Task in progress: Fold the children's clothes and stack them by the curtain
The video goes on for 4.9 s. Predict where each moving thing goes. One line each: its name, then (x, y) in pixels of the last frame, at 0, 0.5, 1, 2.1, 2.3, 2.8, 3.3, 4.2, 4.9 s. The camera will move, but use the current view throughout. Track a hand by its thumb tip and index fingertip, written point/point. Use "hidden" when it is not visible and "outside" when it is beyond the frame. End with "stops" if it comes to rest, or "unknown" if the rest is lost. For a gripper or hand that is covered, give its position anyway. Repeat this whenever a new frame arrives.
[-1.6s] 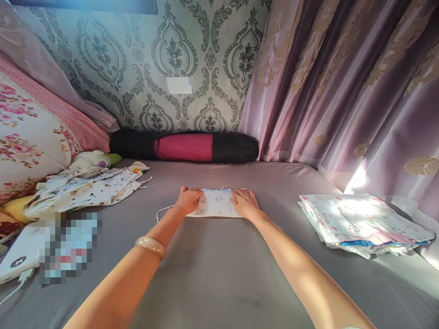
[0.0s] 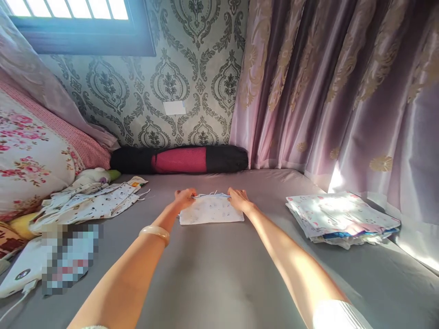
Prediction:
folded white baby garment with pale print and ties: (211, 209) (210, 209) (210, 194) (211, 218) stops
left hand: (193, 200)/(197, 199) (191, 200)/(192, 200) (191, 188)/(193, 187) (182, 231)/(193, 228) (183, 234)/(193, 232) (208, 213)/(211, 204) unknown
right hand: (230, 198)/(228, 196) (232, 198)/(229, 196) (234, 187)/(230, 186) (243, 227)/(233, 227) (243, 230)/(233, 229) (214, 213)/(211, 203) (213, 216)/(210, 205) (214, 214)/(213, 204) (228, 213)/(229, 204)

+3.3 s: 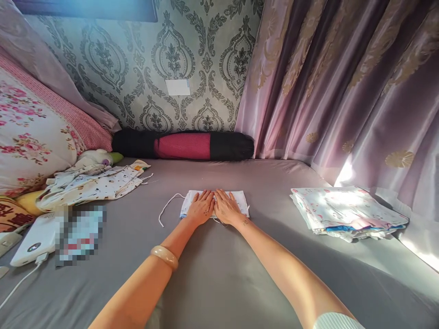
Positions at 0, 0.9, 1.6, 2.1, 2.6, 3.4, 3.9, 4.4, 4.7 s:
right hand: (216, 203)/(214, 192) (217, 201)/(216, 191) (231, 201)/(232, 193) (231, 198)/(233, 191) (228, 200)/(231, 192) (221, 199)/(225, 191) (215, 197)/(218, 190) (208, 199)/(211, 191) (199, 199)/(201, 190)

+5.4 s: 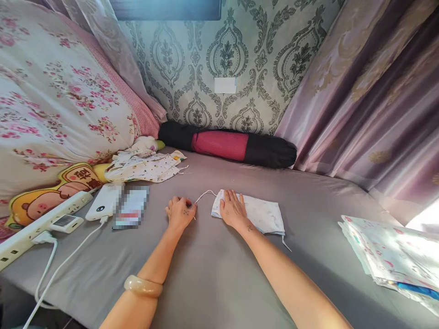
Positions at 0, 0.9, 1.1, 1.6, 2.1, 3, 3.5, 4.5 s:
left hand: (194, 205)/(190, 206) (169, 198)/(170, 195) (186, 199)/(188, 192) (214, 213)/(222, 201) (219, 219)/(227, 207) (240, 208)/(240, 202) (243, 210)/(243, 200) (233, 207)/(232, 199)
right hand: (222, 200)/(224, 191) (212, 200)/(218, 192) (213, 200)/(218, 192) (224, 202)/(226, 192) (235, 202)/(235, 193) (257, 208)/(258, 199) (256, 211)/(258, 202) (265, 215)/(267, 205)

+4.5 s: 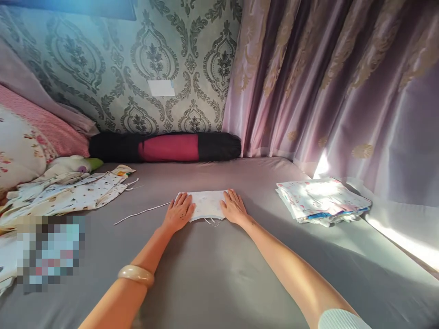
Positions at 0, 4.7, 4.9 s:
folded white baby garment with pale print and ties: (207, 205) (322, 193) (319, 194)
left hand: (193, 205)/(191, 198) (307, 197)/(300, 201) (301, 199)/(293, 203)
right hand: (222, 201)/(224, 193) (354, 181)/(352, 183) (348, 183)/(348, 183)

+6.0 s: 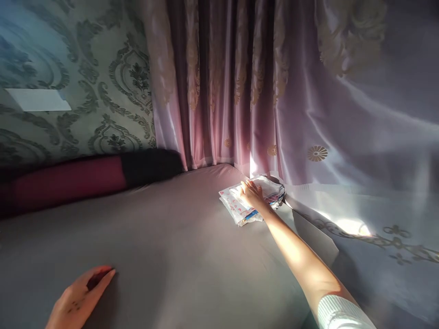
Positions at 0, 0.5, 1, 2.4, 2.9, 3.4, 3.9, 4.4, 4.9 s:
white baby shirt with hippo print: hidden outside outside outside outside outside (98, 247) (125, 259) (133, 253)
left hand: (112, 270)/(113, 275) (112, 271)/(116, 268) (28, 300)/(41, 297) unknown

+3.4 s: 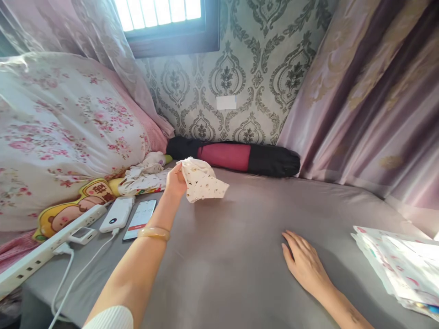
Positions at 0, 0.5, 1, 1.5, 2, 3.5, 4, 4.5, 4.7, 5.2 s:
white baby shirt with hippo print: (200, 181) (252, 213) (264, 234) (274, 235) (288, 241) (269, 182) (269, 194) (264, 196) (265, 213) (258, 297)
left hand: (183, 163)/(186, 162) (240, 171)/(247, 173) (241, 190)/(244, 196) (260, 229)/(249, 223) (239, 212)/(238, 210) (244, 165)/(239, 166) (242, 164)/(238, 164) (236, 165)/(238, 163) (233, 178)/(234, 174) (206, 208)/(207, 199)
right hand: (285, 245)/(282, 235) (282, 205)/(278, 197) (293, 195)/(287, 200) (294, 190)/(287, 193) (336, 204)/(328, 207) (321, 173)/(314, 175) (319, 173)/(313, 175) (319, 175)/(312, 176) (319, 191)/(313, 191) (352, 226)/(341, 227)

